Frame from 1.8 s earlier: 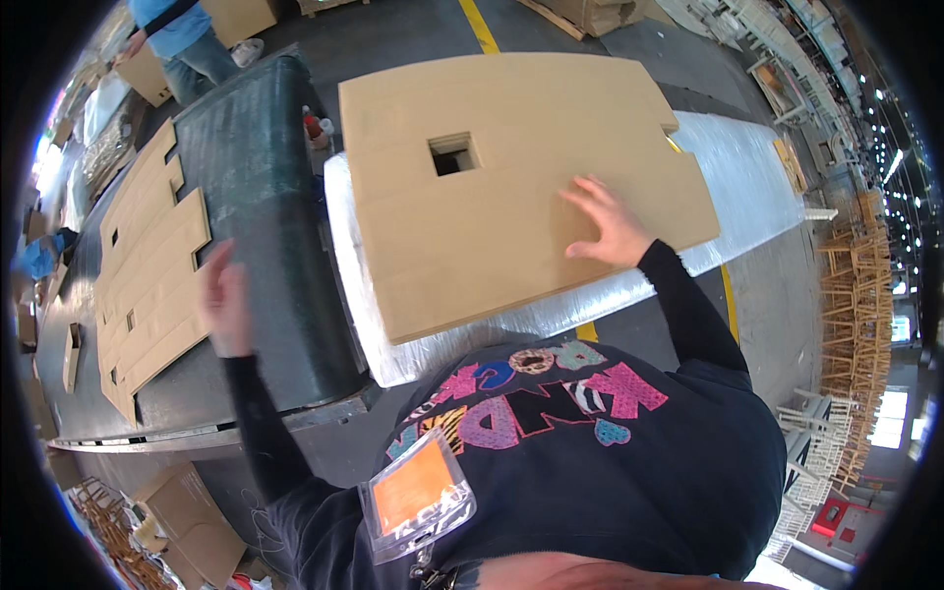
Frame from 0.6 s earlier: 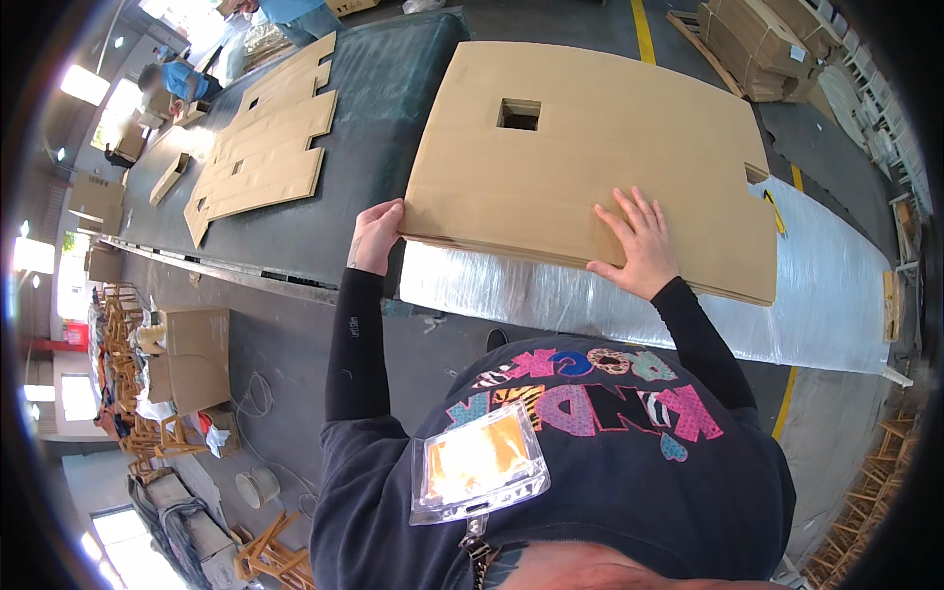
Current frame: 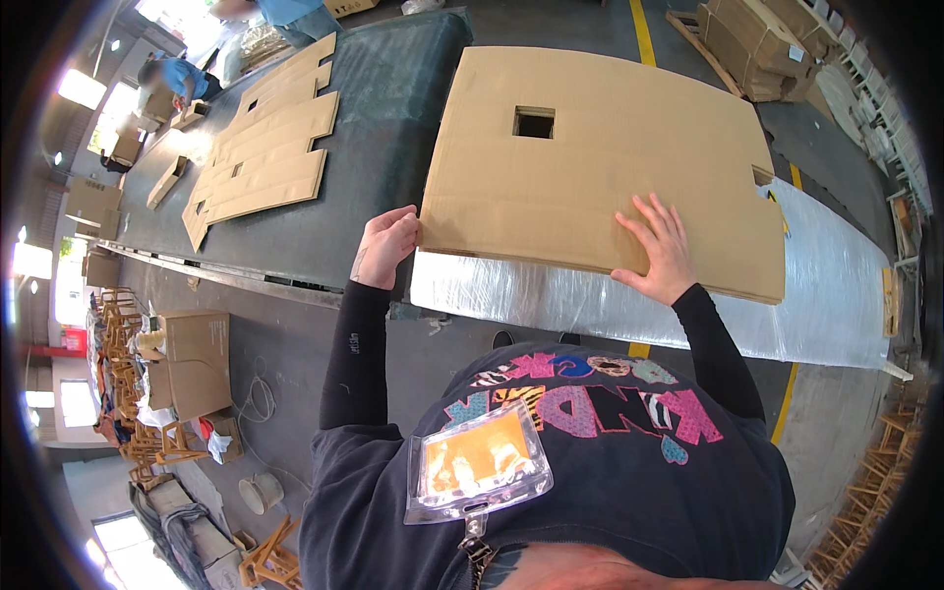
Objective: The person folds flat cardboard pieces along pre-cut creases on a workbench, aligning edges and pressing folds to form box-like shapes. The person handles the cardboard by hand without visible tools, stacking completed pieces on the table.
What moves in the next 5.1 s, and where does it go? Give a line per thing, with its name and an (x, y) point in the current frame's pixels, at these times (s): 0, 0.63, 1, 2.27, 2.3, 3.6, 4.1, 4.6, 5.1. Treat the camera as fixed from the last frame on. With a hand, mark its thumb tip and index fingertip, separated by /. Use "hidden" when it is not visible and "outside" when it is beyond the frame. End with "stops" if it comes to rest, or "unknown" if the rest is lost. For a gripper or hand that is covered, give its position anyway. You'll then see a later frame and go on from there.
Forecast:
brown die-cut cardboard sheets with square hole: (597, 165) (602, 182) (622, 189) (639, 201) (638, 201) (633, 186) (629, 213) (627, 228) (631, 215)
left hand: (414, 214)/(415, 210) (425, 242)/(415, 231) (529, 274)/(554, 239) (511, 274)/(547, 240) (511, 274)/(547, 240) (511, 242)/(524, 238) (560, 314)/(561, 303) (571, 311)/(582, 297) (593, 307)/(605, 275)
right hand: (614, 274)/(621, 217) (639, 284)/(623, 251) (603, 290)/(593, 260) (762, 324)/(760, 329) (762, 324)/(760, 329) (694, 283)/(676, 268) (659, 275)/(654, 260) (569, 206)/(550, 171) (578, 203)/(559, 169)

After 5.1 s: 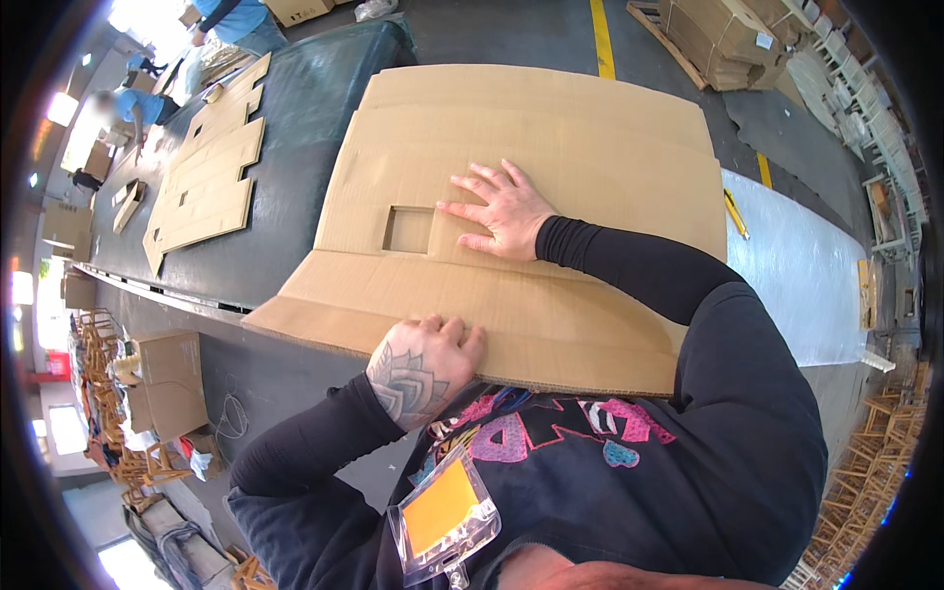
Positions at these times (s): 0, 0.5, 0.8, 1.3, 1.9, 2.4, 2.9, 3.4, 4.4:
brown die-cut cardboard sheets with square hole: (519, 254) (514, 255) (506, 251) (520, 255) (515, 264) (530, 233) (508, 261) (488, 212) (223, 168)
left hand: (454, 370)/(469, 335) (477, 391)/(488, 354) (455, 408)/(487, 365) (450, 162)/(454, 119) (439, 171)/(430, 139) (456, 146)/(454, 107) (463, 155)/(451, 135) (426, 139)/(412, 123) (205, 162)/(203, 173)
right hand: (462, 244)/(442, 208) (502, 167)/(519, 114) (513, 168)/(527, 122) (532, 166)/(542, 129) (534, 168)/(540, 142) (471, 299)/(439, 259) (478, 284)/(443, 259) (488, 270)/(456, 250) (630, 257)/(638, 240)

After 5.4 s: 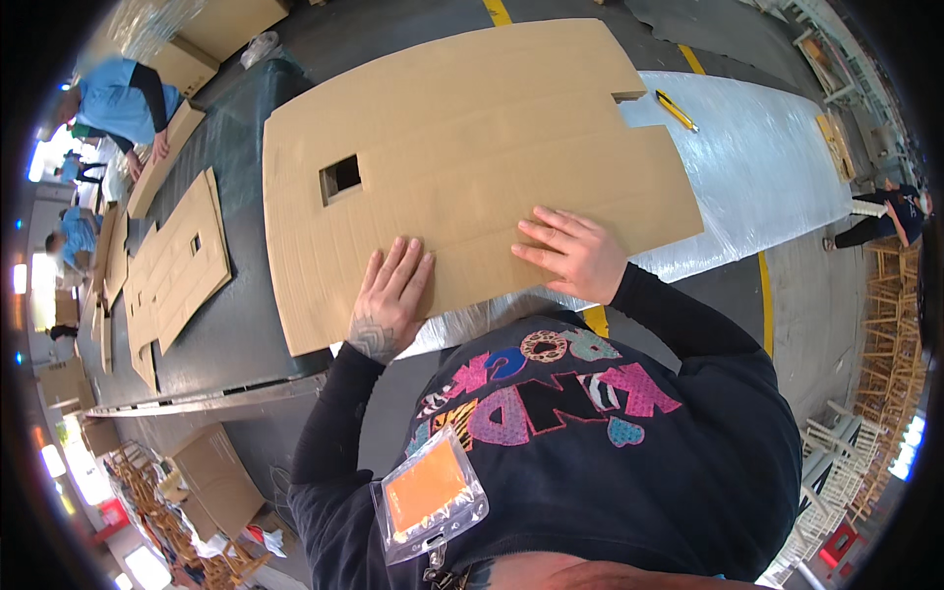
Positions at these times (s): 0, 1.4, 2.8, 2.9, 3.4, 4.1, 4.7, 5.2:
brown die-cut cardboard sheets with square hole: (472, 170) (449, 148) (482, 180) (481, 163) (475, 169) (482, 205) (491, 202) (489, 224)
left hand: (423, 316)/(428, 254) (286, 297)/(280, 301) (404, 320)/(413, 289) (395, 313)/(407, 295) (444, 306)/(448, 296) (500, 343)/(499, 319) (501, 341)/(502, 315) (524, 353)/(523, 324)
right hand: (550, 286)/(518, 251) (552, 260)/(526, 225) (573, 276)/(552, 253) (575, 275)/(549, 256) (583, 272)/(562, 253) (436, 225)/(404, 194) (444, 230)/(413, 201) (441, 181)/(427, 151)

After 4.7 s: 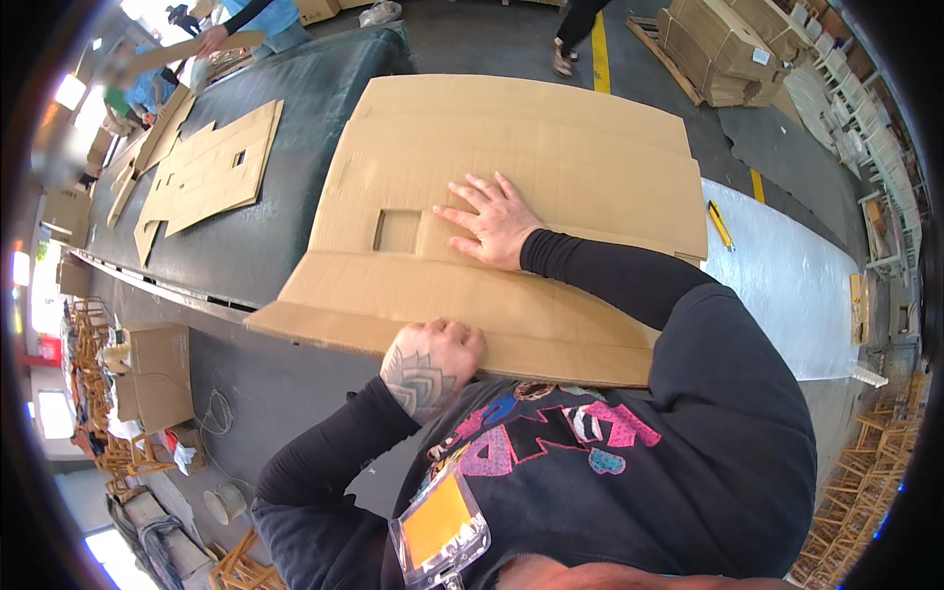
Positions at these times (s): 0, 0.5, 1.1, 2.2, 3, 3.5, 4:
brown die-cut cardboard sheets with square hole: (509, 243) (494, 256) (527, 269) (521, 260) (537, 249) (533, 245) (525, 223)
left hand: (456, 362)/(467, 340) (474, 384)/(485, 359) (514, 138)/(486, 121) (496, 156)/(479, 136) (550, 139)/(526, 113) (499, 145)/(496, 114) (495, 125)/(491, 91)
right hand: (453, 248)/(439, 212) (470, 206)/(470, 175) (473, 203)/(480, 176) (481, 206)/(483, 178) (537, 203)/(551, 169) (542, 207)/(553, 172) (493, 246)/(499, 207)

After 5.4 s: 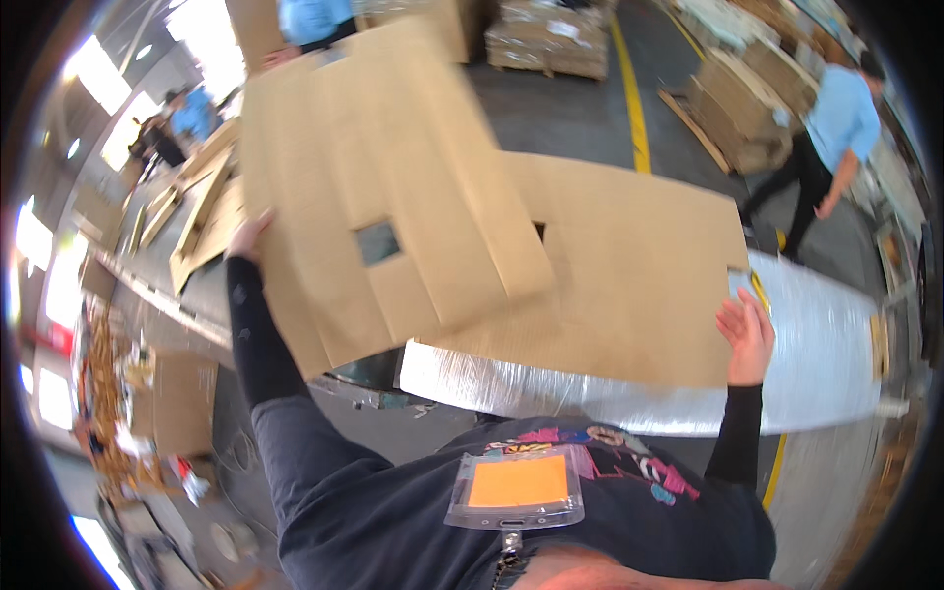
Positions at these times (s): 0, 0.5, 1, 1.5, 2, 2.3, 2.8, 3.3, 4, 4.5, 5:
brown die-cut cardboard sheets with square hole: (376, 192) (265, 238) (287, 227) stops
brown die-cut cardboard sheets with square hole: (619, 265) (619, 265) (619, 265) (622, 275) (618, 293) (622, 295) (614, 321) (613, 317) (600, 325) stops
left hand: (269, 206)/(272, 206) (322, 213)/(307, 199) (520, 371)/(546, 309) (515, 338)/(544, 306) (506, 362)/(518, 350) (540, 375)/(555, 364) (568, 417)/(570, 406) (574, 406)/(579, 398) (587, 234)/(591, 189) (578, 238)/(566, 207) (565, 244)/(559, 208)
right hand: (750, 304)/(739, 291) (584, 360)/(597, 311) (621, 380)/(613, 338) (656, 356)/(650, 323) (653, 375)/(641, 362) (643, 387)/(632, 378) (568, 312)/(557, 281) (569, 311)/(562, 273) (623, 261)/(635, 223) (628, 251)/(631, 217) (631, 261)/(643, 230)

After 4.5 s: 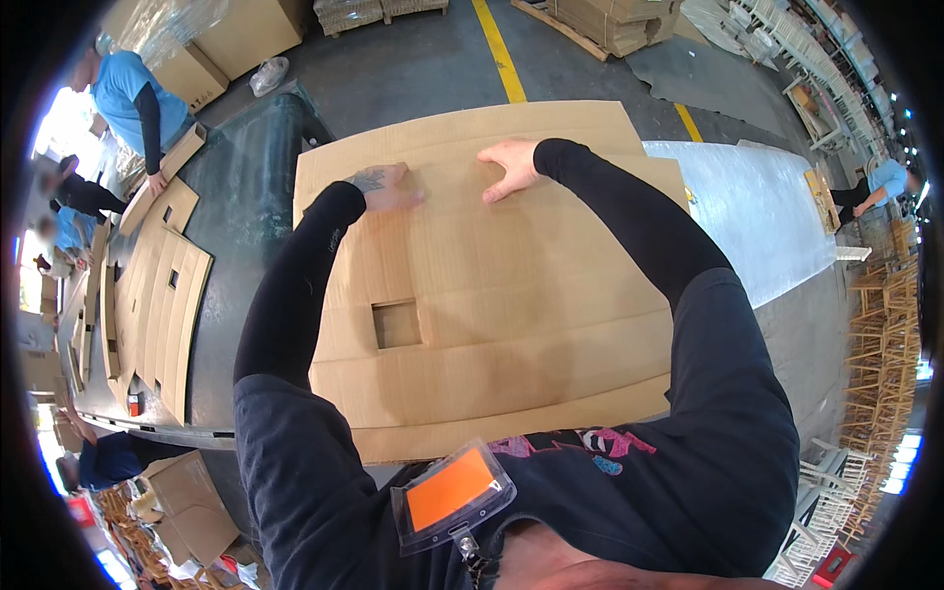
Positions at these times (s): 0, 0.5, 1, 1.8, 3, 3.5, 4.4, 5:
brown die-cut cardboard sheets with square hole: (494, 302) (487, 299) (490, 299) (504, 330) (172, 282) (184, 292) stops
stack of flat brown cardboard sheets: hidden hidden hidden (468, 253) (468, 253) (468, 253) (462, 261) (434, 284)
left hand: (421, 216)/(401, 180) (412, 225)/(392, 185) (415, 213)/(396, 180) (470, 287)/(461, 273) (138, 336)/(150, 341) (360, 324)/(325, 285) (307, 350)/(312, 349) (317, 374)/(314, 366)
right hand: (485, 210)/(482, 162) (496, 216)/(500, 172) (488, 207)/(468, 166) (480, 335)/(447, 306) (579, 290)/(572, 279) (530, 360)/(503, 317) (644, 267)/(665, 264) (525, 358)/(519, 318)

